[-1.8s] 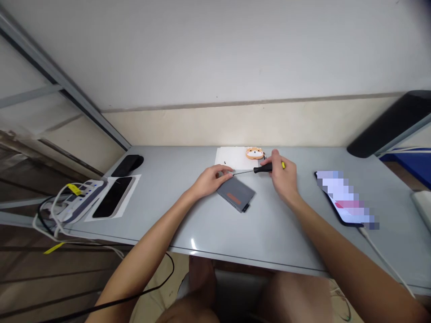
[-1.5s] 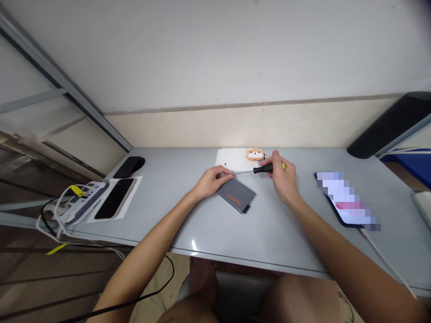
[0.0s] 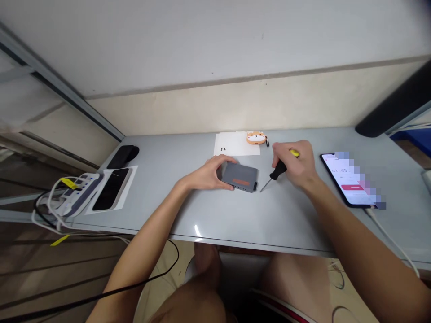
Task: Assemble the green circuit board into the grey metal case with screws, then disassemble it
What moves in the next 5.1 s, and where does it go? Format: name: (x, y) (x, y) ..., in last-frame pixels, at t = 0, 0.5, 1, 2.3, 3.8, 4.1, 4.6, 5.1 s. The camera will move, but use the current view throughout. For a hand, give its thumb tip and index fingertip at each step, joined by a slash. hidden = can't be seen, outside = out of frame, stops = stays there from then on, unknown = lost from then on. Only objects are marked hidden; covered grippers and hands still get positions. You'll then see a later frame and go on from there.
black and yellow screwdriver: (277, 171) (277, 170) (272, 164) (263, 169) (267, 166) (264, 167) (259, 161) (243, 144)
grey metal case lid with orange lettering: (240, 177) (243, 178) (246, 175) (256, 174) (263, 175) stops
grey case base with green circuit board: (255, 186) (225, 177) (227, 175) (230, 174) (235, 175) stops
left hand: (234, 189)/(237, 164) (235, 191)/(243, 168) (242, 194)/(245, 166) (231, 189)/(240, 161) (242, 185)/(245, 168) (241, 183)/(243, 173) (235, 182)/(237, 175) (236, 182)/(235, 179)
right hand: (272, 147)/(277, 170) (277, 144)/(277, 170) (288, 138)/(273, 161) (269, 150)/(262, 172) (276, 147)/(267, 166) (271, 147)/(265, 167) (257, 143)/(261, 158) (245, 128)/(237, 122)

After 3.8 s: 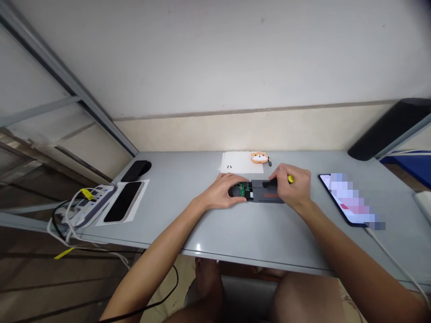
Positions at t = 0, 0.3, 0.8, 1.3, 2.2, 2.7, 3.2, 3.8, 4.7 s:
black and yellow screwdriver: (271, 184) (269, 185) (264, 180) (250, 164) (259, 164) stops
left hand: (248, 201)/(250, 185) (247, 199)/(249, 189) (241, 198)/(243, 192) stops
right hand: (278, 168)/(271, 184) (274, 168)/(269, 185) (262, 164)/(266, 177) (252, 151)/(244, 146) (268, 141)/(260, 152) (270, 140)/(264, 154) (267, 144)/(264, 157) (263, 145)/(259, 154) (261, 145)/(263, 157)

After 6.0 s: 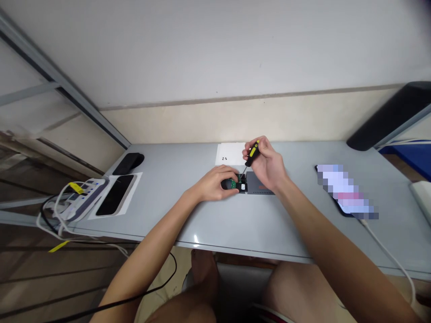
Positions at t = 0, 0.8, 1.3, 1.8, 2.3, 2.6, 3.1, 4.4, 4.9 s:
right hand: (258, 133)/(257, 147) (264, 129)/(251, 146) (258, 134)/(249, 144) (255, 134)/(244, 142) (261, 128)/(249, 147) (249, 138)/(253, 150) (260, 131)/(252, 146) (276, 126)/(257, 150) (271, 128)/(254, 153)

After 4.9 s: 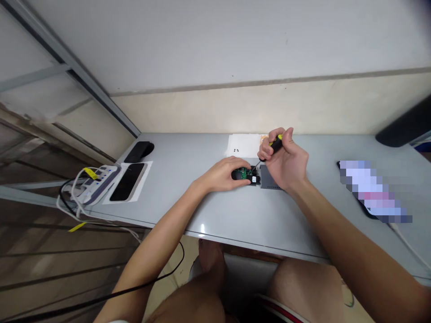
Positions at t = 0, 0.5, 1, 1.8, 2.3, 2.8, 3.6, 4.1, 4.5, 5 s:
right hand: (302, 113)/(275, 143) (304, 113)/(274, 144) (303, 112)/(273, 145) (303, 115)/(272, 146) (304, 113)/(272, 146) (301, 114)/(270, 147) (300, 114)/(272, 146) (300, 116)/(270, 148) (301, 116)/(271, 147) (297, 119)/(268, 149)

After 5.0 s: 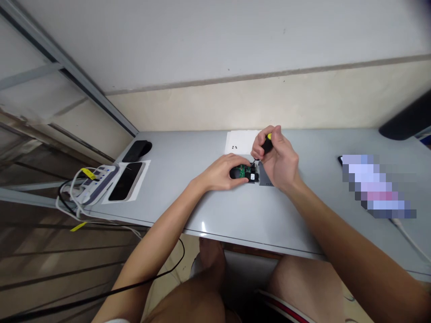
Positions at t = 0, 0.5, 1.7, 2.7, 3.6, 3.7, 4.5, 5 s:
black and yellow screwdriver: (265, 148) (264, 149) (266, 147) (267, 147) (267, 147) (266, 147) (287, 138) (283, 139)
left hand: (248, 180)/(252, 169) (248, 180)/(251, 170) (248, 181)/(253, 170) (248, 178)/(253, 167) (247, 179)/(253, 168) (247, 179)/(252, 168) (236, 156)/(237, 157) (258, 147)/(254, 150)
right hand: (293, 113)/(264, 146) (282, 116)/(263, 147) (293, 109)/(265, 145) (294, 110)/(266, 145) (281, 115)/(264, 144) (280, 113)/(263, 145) (317, 95)/(296, 130) (283, 106)/(276, 138)

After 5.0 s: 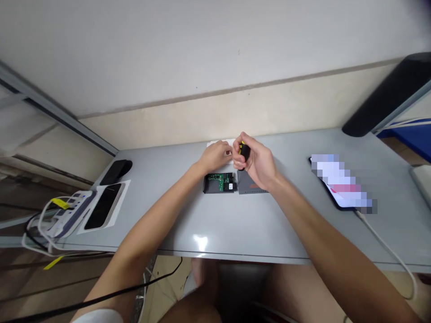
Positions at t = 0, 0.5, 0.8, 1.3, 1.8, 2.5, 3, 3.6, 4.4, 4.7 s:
black and yellow screwdriver: (244, 153) (242, 145) (207, 146) (207, 152) (210, 152) (208, 154) (213, 150) (255, 138) (291, 130) (290, 131)
left hand: (235, 156)/(232, 159) (210, 168)/(206, 178) (208, 171)/(207, 181) (207, 174)/(207, 181) (207, 175)/(206, 181) (207, 174)/(206, 181) (209, 175)/(211, 177) (220, 159)/(223, 162) (232, 195)/(234, 170) (226, 186)/(232, 165)
right hand: (238, 124)/(239, 152) (250, 106)/(247, 140) (198, 113)/(206, 140) (199, 122)/(205, 146) (204, 123)/(209, 147) (204, 124)/(207, 148) (209, 119)/(212, 145) (266, 111)/(260, 127) (313, 104)/(299, 123) (305, 108)/(296, 128)

